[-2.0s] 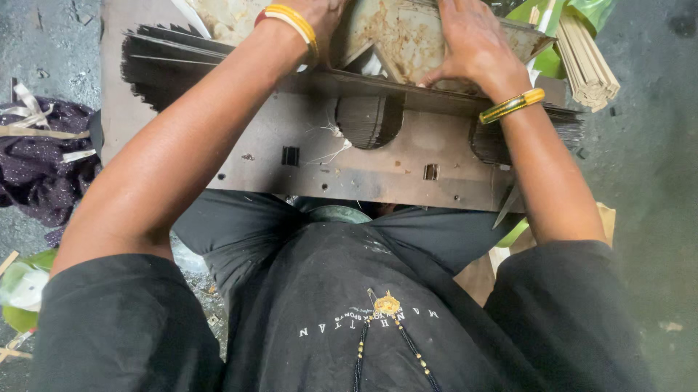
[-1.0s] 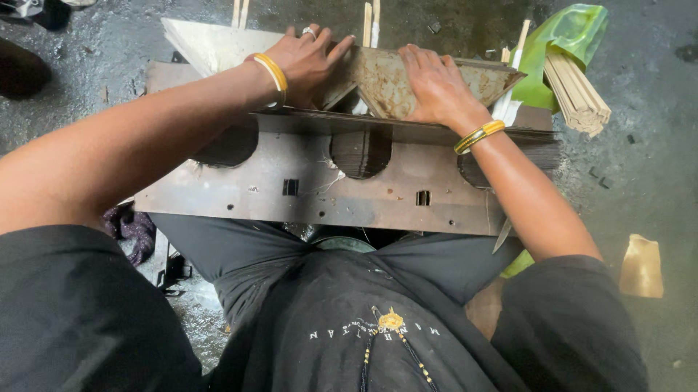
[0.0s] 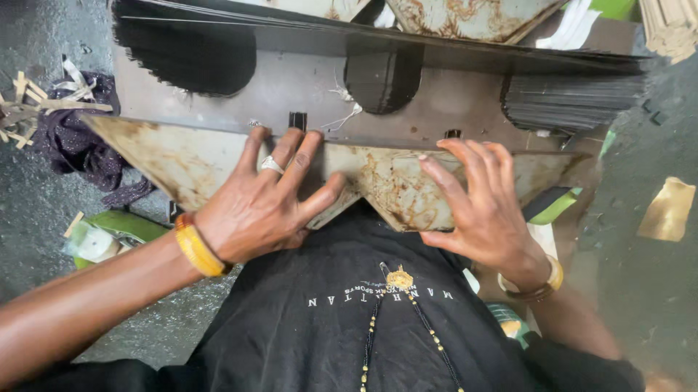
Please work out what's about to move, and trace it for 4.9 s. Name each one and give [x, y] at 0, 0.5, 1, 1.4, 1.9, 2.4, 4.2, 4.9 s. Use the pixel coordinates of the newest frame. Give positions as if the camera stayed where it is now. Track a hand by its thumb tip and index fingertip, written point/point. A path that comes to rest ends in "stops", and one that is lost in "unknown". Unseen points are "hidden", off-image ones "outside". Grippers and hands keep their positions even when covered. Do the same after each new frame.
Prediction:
notched rusty metal sheets: [354, 172] [358, 146] [357, 147] [357, 146] [356, 146] [359, 155] stops
notched rusty metal sheets: hidden hidden hidden hidden hidden hidden [308, 72] [284, 56]
left hand: [303, 226]/[348, 166] [315, 205]/[354, 131] [341, 182]/[331, 113] [340, 185]/[332, 114] [345, 181]/[326, 115] [315, 161]/[320, 157] [92, 54]/[58, 46] [142, 63]/[122, 59]
right hand: [421, 235]/[426, 158] [410, 201]/[410, 129] [371, 176]/[391, 122] [374, 174]/[389, 124] [375, 176]/[389, 124] [399, 175]/[422, 180] [413, 120]/[424, 110] [422, 115]/[432, 105]

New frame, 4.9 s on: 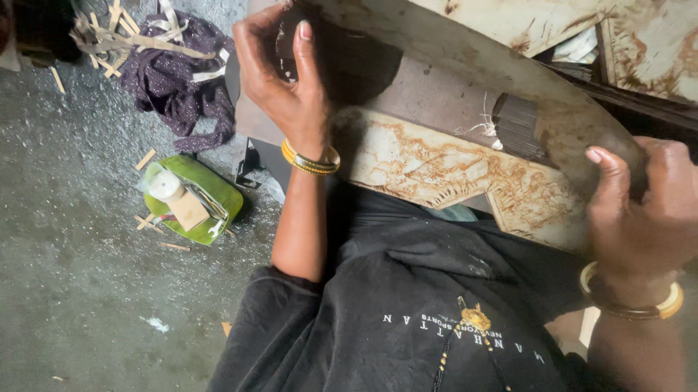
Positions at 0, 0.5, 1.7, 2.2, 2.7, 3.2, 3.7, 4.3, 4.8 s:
notched rusty metal sheets: [480, 60] [487, 57] [492, 69] [529, 65] [525, 65] [528, 71] [524, 86] [489, 179] [486, 181]
left hand: [301, 22]/[282, 12] [305, 18]/[287, 14] [321, 16]/[233, 17] outside outside [374, 15]/[372, 4] [395, 28]/[398, 31] [452, 214]/[482, 145] [445, 212]/[482, 146]
right hand: [608, 175]/[630, 170] [616, 165]/[637, 157] [628, 163]/[652, 159] [661, 150]/[682, 143] [660, 148]/[674, 141] [668, 139]/[676, 120] [660, 142]/[676, 121] [498, 217]/[547, 175] [480, 215]/[539, 175]

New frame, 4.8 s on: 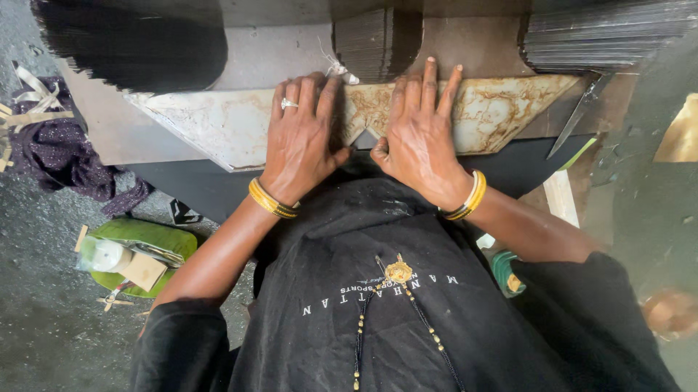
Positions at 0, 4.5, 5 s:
notched rusty metal sheets: [362, 109] [395, 97] [395, 97]
notched rusty metal sheets: hidden outside [447, 1]
left hand: [345, 155]/[331, 77] [342, 14]/outside [352, 25]/[336, 11]

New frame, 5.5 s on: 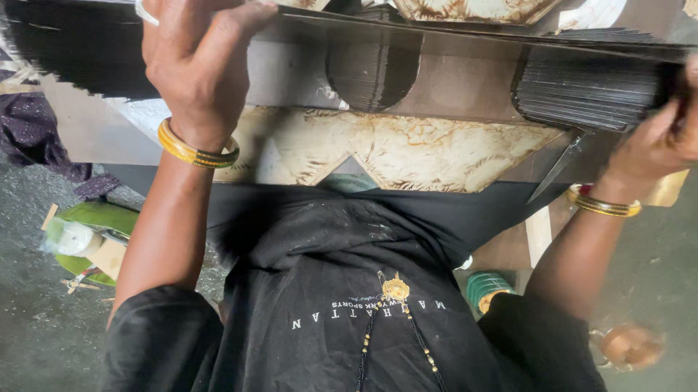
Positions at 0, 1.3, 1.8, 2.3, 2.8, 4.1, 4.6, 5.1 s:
notched rusty metal sheets: [414, 27] [360, 122] [360, 122] [363, 119] [364, 122] [356, 118] stops
notched rusty metal sheets: hidden hidden hidden hidden hidden [267, 18] [270, 15] [229, 5]
left hand: [243, 29]/[258, 11] [335, 178]/[321, 102] [336, 172]/[318, 102] [335, 172]/[317, 98] [342, 169]/[320, 100] unknown
right hand: [676, 80]/[680, 65] [370, 170]/[392, 106] [371, 168]/[391, 107] [370, 165]/[392, 104] [369, 168]/[392, 103] [446, 93]/[459, 83] [440, 87]/[454, 76] [451, 90]/[468, 77]

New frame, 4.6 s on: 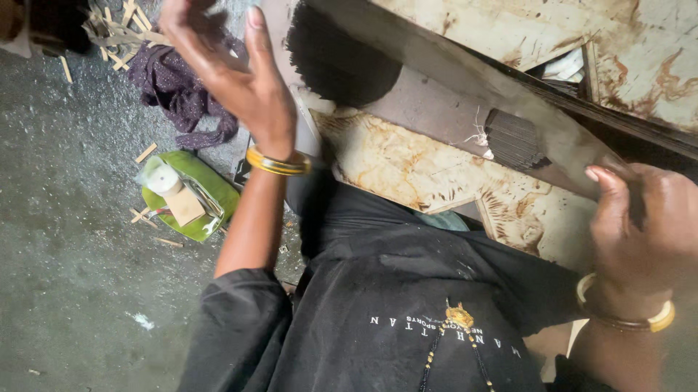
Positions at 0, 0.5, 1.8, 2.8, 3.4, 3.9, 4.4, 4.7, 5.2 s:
notched rusty metal sheets: [469, 74] [472, 66] [470, 60] [502, 75] [533, 78] [541, 80] [540, 95] [501, 187] [494, 181]
left hand: [262, 7]/outside [301, 8]/[283, 6] [310, 10]/[295, 12] outside [361, 11]/outside outside [402, 28]/[414, 30] [469, 177]/[492, 127] [456, 207]/[483, 143]
right hand: [610, 192]/[631, 189] [615, 197]/[640, 194] [590, 167]/[613, 164] [636, 182]/[654, 184] [661, 178]/[678, 179] [689, 173]/[695, 149] [654, 173]/[674, 148] [553, 195]/[595, 178] [486, 213]/[544, 179]

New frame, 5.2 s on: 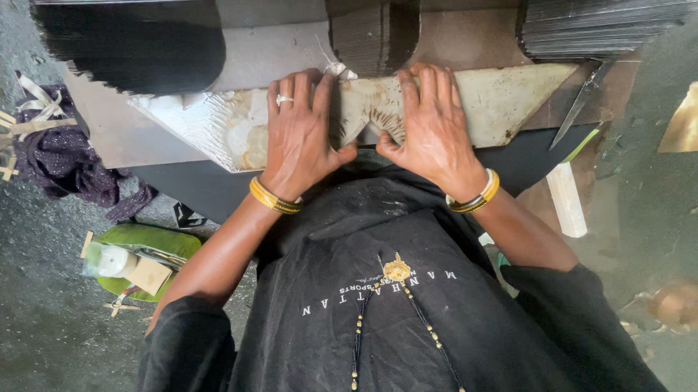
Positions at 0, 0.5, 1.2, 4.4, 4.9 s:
notched rusty metal sheets: [365, 101] [365, 103] [358, 103] [407, 93] [407, 93]
left hand: [352, 145]/[326, 73] [349, 150]/[329, 74] [346, 151]/[320, 76] outside outside

